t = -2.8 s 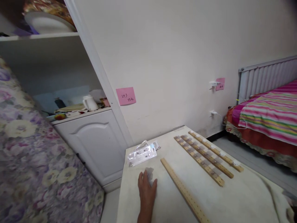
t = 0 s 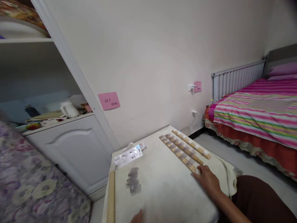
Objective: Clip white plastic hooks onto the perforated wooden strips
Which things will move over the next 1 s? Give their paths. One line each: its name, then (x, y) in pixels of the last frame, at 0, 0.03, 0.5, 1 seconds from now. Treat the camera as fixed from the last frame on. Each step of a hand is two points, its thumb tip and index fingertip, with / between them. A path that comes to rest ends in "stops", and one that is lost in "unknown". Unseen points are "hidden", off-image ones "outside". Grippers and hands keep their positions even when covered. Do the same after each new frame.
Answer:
perforated wooden strip: (179, 154) (179, 154) (178, 154) (173, 158)
right hand: (195, 172)/(198, 170) (195, 172)/(198, 170) (191, 170)/(194, 169) (181, 171)/(182, 171)

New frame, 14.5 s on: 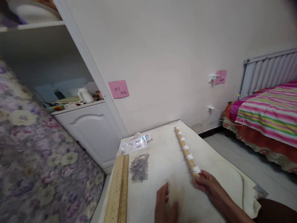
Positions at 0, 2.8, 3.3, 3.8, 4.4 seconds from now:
perforated wooden strip: (187, 154) hidden hidden (113, 222) (114, 217)
bunch of white plastic hooks: (188, 152) hidden (147, 191) stops
left hand: (177, 201)/(169, 182) (156, 186)/(152, 174) (136, 208)/(137, 197) outside/(112, 222) outside

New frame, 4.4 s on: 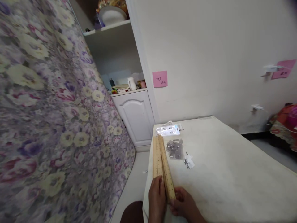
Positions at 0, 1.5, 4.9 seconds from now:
left hand: (162, 181)/(164, 178) (164, 183)/(164, 179) (208, 204)/(209, 186)
right hand: (170, 200)/(171, 193) (170, 205)/(170, 189) outside

